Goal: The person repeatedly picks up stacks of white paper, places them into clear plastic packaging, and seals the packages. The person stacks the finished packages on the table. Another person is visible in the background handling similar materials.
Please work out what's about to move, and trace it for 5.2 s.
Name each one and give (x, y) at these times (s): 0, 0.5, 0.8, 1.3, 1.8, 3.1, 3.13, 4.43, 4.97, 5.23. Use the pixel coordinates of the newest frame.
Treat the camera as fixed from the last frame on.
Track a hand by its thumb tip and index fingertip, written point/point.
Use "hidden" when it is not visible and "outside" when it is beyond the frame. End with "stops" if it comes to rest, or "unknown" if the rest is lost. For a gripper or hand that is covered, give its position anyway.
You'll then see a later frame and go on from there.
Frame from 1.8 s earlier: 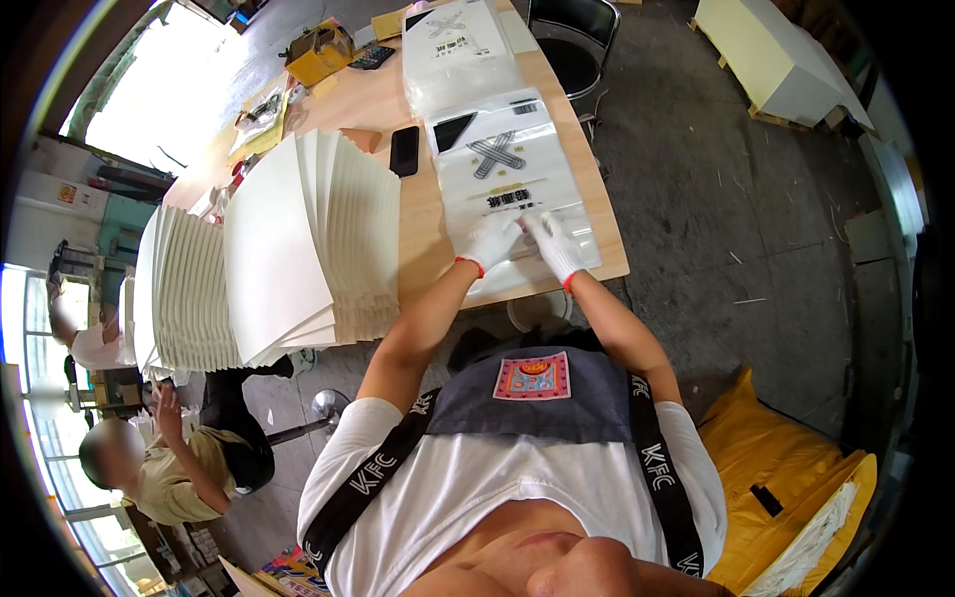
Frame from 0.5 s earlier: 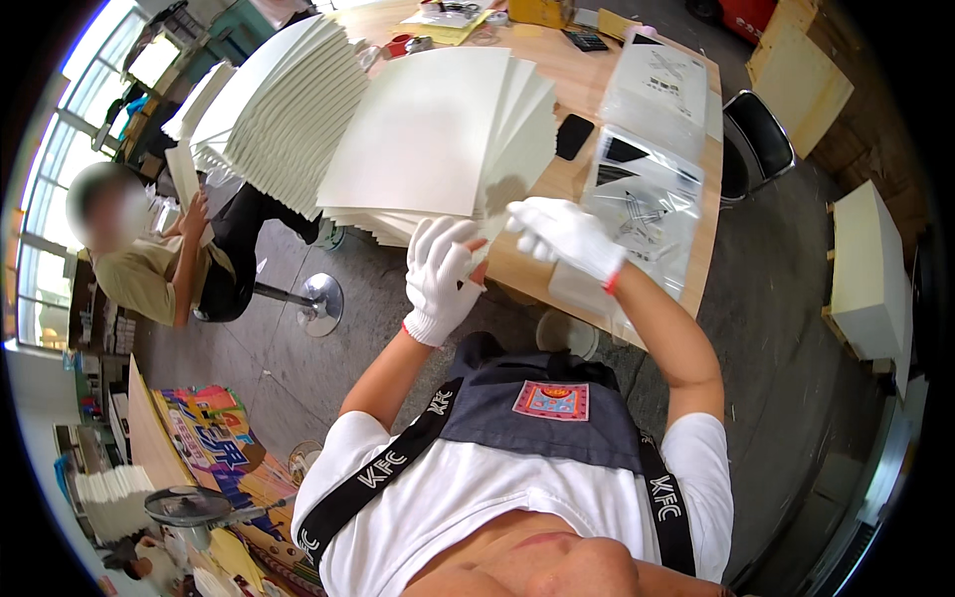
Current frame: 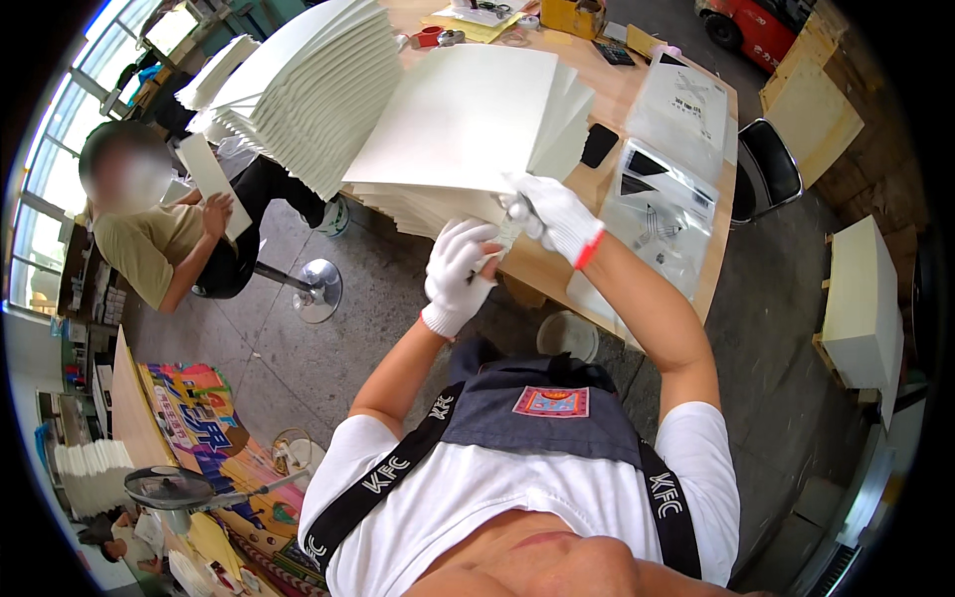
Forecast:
clear printed plastic bag: (657, 239) (657, 239) (657, 239) (672, 235) (661, 249) (620, 294) (621, 291) (732, 62) (683, 108) (683, 108)
stack of white paper: (455, 119) (482, 211) (536, 191) (732, 337) (654, 328) (624, 291) (626, 286) (738, 50) (687, 101) (687, 101)
left hand: (497, 259)/(496, 247) (401, 252)/(415, 239) (523, 331)/(504, 232) (674, 276)/(690, 248) (647, 344)/(665, 348) (533, 348)/(529, 343) (537, 339)/(532, 334) (679, 60)/(675, 72) (628, 115)/(617, 109) (634, 232)/(635, 224)
right hand: (507, 172)/(507, 203) (572, 203)/(561, 173) (558, 247)/(571, 201) (690, 408)/(703, 397) (663, 360)/(662, 360) (622, 401)/(631, 410) (630, 392)/(638, 403) (754, 138)/(747, 136) (703, 162)/(701, 163) (700, 255)/(695, 249)

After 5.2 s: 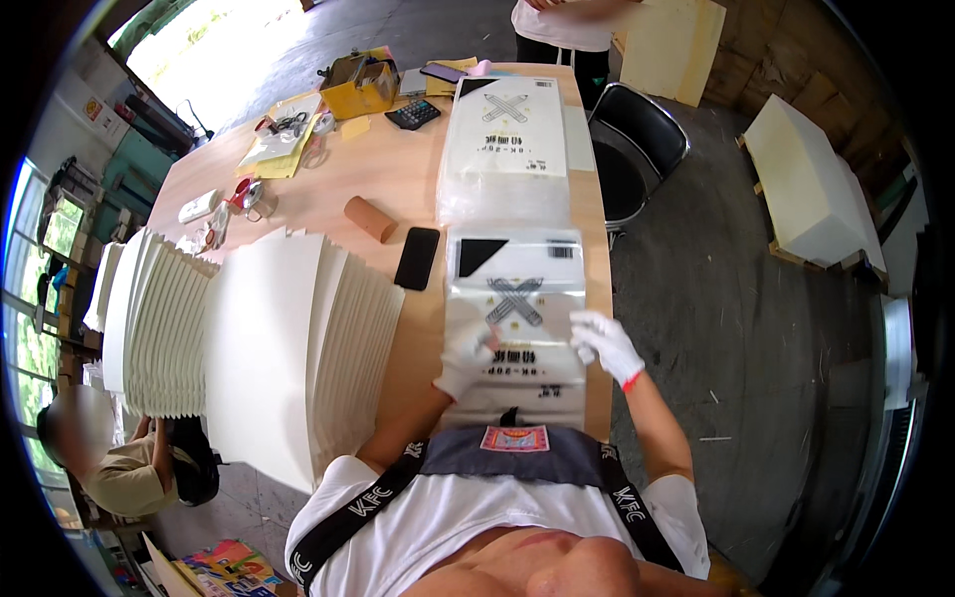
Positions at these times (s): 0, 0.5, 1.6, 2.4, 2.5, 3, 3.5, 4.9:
clear printed plastic bag: (515, 325) (517, 369) (475, 395) (352, 544) (352, 544) (352, 544) hidden (472, 409)
stack of white paper: (261, 351) (261, 351) (261, 351) (264, 361) (263, 358) (328, 421) (492, 380) (488, 420)
left hand: (492, 340)/(491, 329) (508, 409)/(500, 407) (526, 390)/(540, 371) (336, 481)/(328, 485) (334, 481)/(327, 485) (273, 502)/(283, 476) (448, 541)/(438, 495) (506, 455)/(512, 457)
right hand: (577, 328)/(572, 319) (554, 448)/(551, 434) (494, 391)/(492, 372) (298, 440)/(313, 459) (296, 440)/(314, 458) (385, 452)/(383, 404) (468, 517)/(477, 493) (527, 467)/(540, 451)

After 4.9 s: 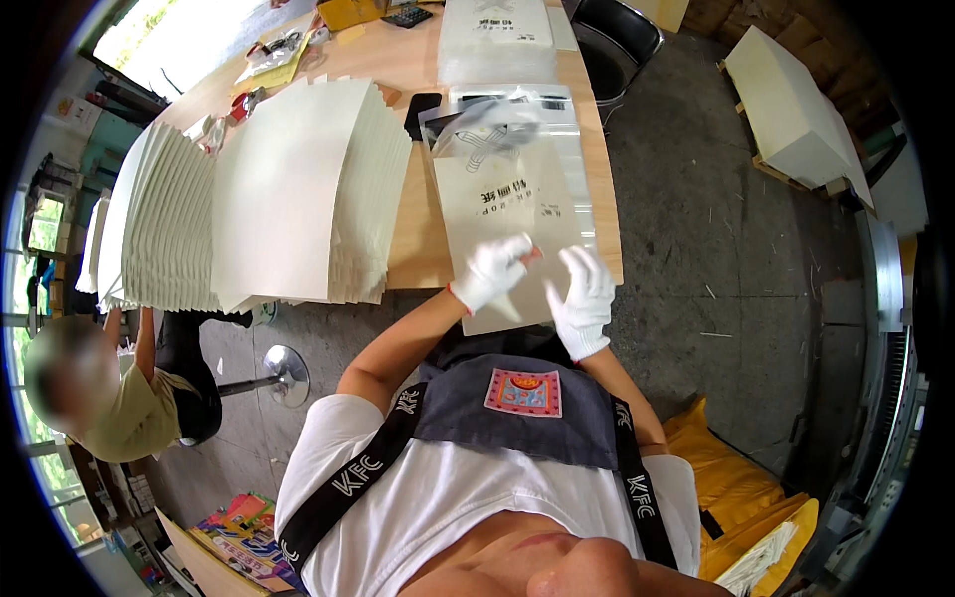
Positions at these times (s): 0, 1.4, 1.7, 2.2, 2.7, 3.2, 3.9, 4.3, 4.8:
clear printed plastic bag: (500, 176) (525, 216) (534, 100) outside (502, 24) stops
stack of white paper: (507, 231) (525, 217) (533, 95) outside (503, 16) stops
clear printed plastic bag: (545, 107) (545, 107) (545, 107) (545, 107) (545, 107) (551, 126) (551, 176) (547, 163) (460, 194)
left hand: (530, 261)/(537, 259) (512, 279)/(503, 279) (553, 174)/(536, 173) (445, 20)/(449, 26) (453, 84)/(442, 78) (527, 256)/(522, 254) (512, 153)/(517, 136) (562, 166)/(577, 148) (421, 295)/(407, 297)
right hand: (552, 274)/(564, 252) (570, 300)/(558, 296) (580, 198)/(568, 192) (558, 28)/(561, 41) (562, 96)/(555, 98) (586, 247)/(577, 243) (549, 216)/(549, 222) (520, 203)/(529, 184) (505, 211)/(510, 218)

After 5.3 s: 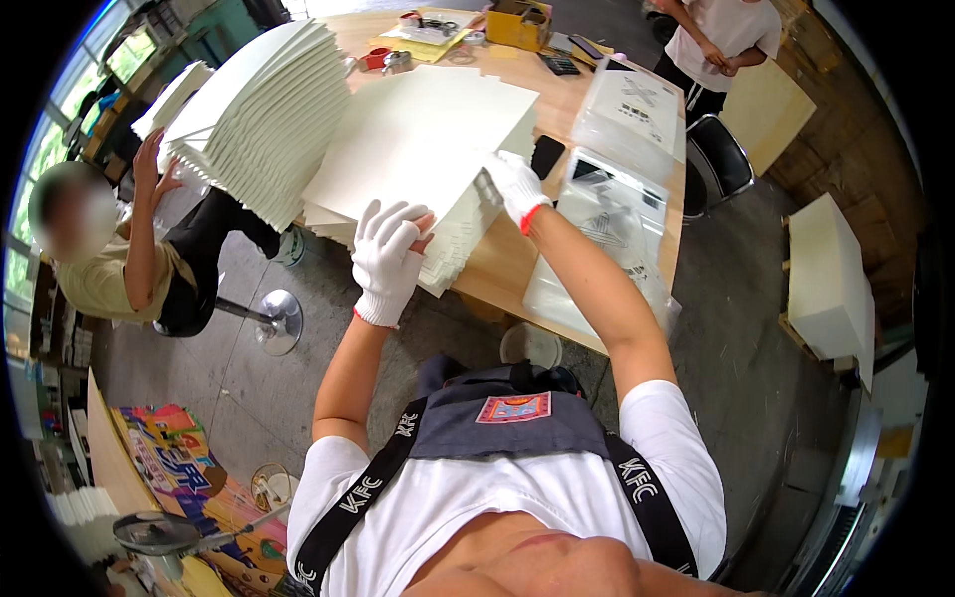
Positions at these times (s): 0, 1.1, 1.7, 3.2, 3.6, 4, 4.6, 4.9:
clear printed plastic bag: (615, 246) (615, 246) (645, 247) (653, 221) (669, 240) (615, 276) (614, 291) (626, 260)
stack of white paper: (421, 146) (543, 218) (737, 367) (633, 299) (624, 265) (589, 307) (598, 294) (609, 262)
left hand: (430, 238)/(426, 233) (517, 355)/(505, 283) (662, 313)/(672, 283) (588, 327)/(607, 323) (634, 336)/(646, 337) (538, 336)/(544, 332) (506, 335)/(500, 334) (472, 313)/(465, 313)
right hand: (475, 146)/(483, 171) (548, 291)/(564, 251) (701, 415)/(709, 410) (645, 317)/(631, 309) (600, 306)/(610, 287) (617, 352)/(624, 356) (616, 371)/(601, 378) (612, 331)/(610, 321)

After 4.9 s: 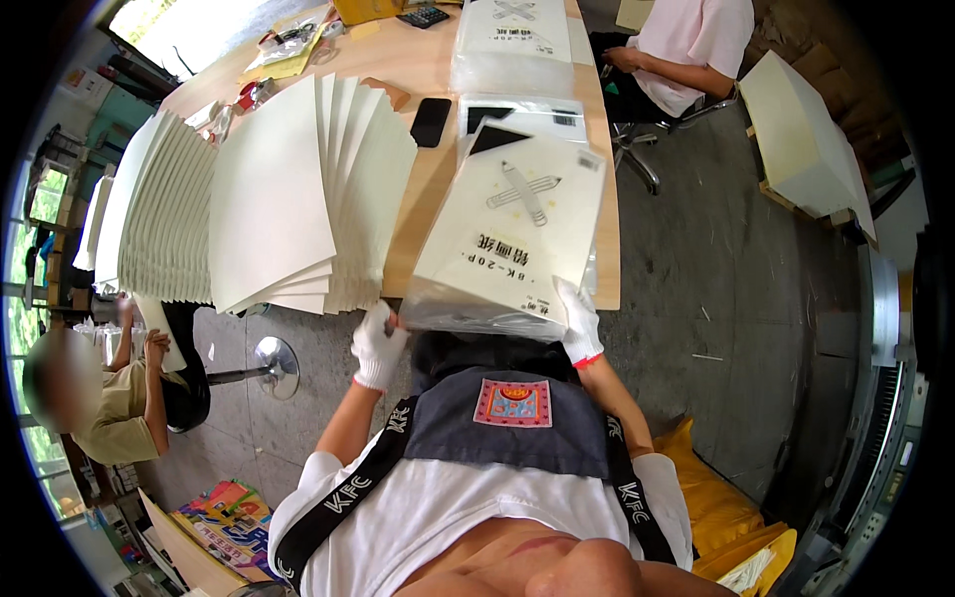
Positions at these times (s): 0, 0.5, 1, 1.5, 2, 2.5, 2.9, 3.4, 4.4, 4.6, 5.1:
clear printed plastic bag: (507, 227) (534, 54) outside (518, 21) (511, 40) stops
stack of white paper: (510, 221) (539, 42) outside (516, 22) stops
clear printed plastic bag: (537, 119) (537, 119) (537, 119) (537, 119) (524, 181) (524, 189) (531, 185) (513, 174) (526, 181) stops
stack of white paper: (269, 197) (269, 197) (269, 197) (269, 197) (269, 197) (269, 197) (269, 197) (269, 197) (325, 231) (344, 252) (426, 189)
left hand: (404, 319)/(395, 322) (556, 240)/(541, 241) outside (457, 58)/(446, 55) (513, 247)/(512, 240) (524, 252)/(517, 255) (517, 160)/(523, 145) (554, 193)/(570, 171) (321, 339)/(327, 319) (280, 346)/(294, 323) (452, 386)/(408, 284)
right hand: (559, 280)/(557, 268) (587, 133)/(585, 112) outside (552, 53)/(565, 57) (608, 253)/(601, 248) (569, 298)/(560, 293) (550, 232)/(546, 240) (516, 217)/(518, 206) (389, 269)/(415, 285) (417, 263)/(417, 220) (438, 287)/(433, 252)

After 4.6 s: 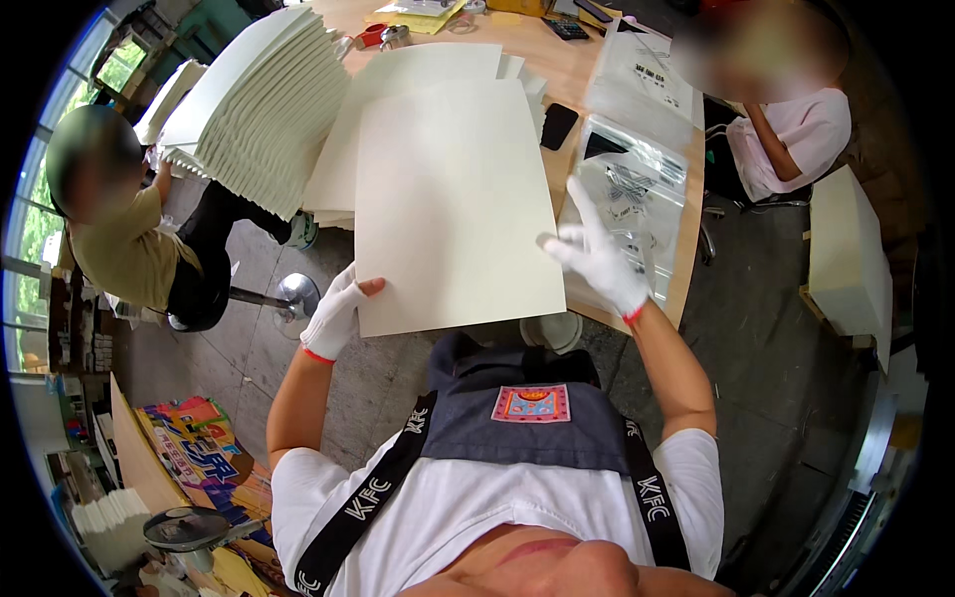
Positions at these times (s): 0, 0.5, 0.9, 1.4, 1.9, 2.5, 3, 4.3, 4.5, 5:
clear printed plastic bag: (627, 206) (627, 206) (612, 204) (631, 216) (621, 208) (597, 256) (596, 274) (604, 274) (627, 262) (693, 52)
stack of white paper: (455, 209) (570, 183) (678, 284) (640, 303) (614, 261) (594, 275) (598, 271) (609, 265) (638, 256) (701, 38)
left hand: (372, 272)/(389, 256) (555, 366)/(552, 258) (634, 217)/(650, 197) (623, 325)/(635, 322) (633, 287)/(639, 286) (529, 295)/(523, 292) (535, 304)/(527, 302) (561, 300)/(560, 285) (620, 283)/(613, 261) (650, 55)/(637, 40)
right hand: (552, 244)/(554, 208) (585, 270)/(587, 239) (670, 374)/(681, 377) (665, 345)/(658, 342) (606, 319)/(628, 293) (624, 355)/(628, 362) (628, 338)/(616, 338) (637, 372)/(626, 371) (638, 334)/(626, 326) (740, 127)/(733, 121)

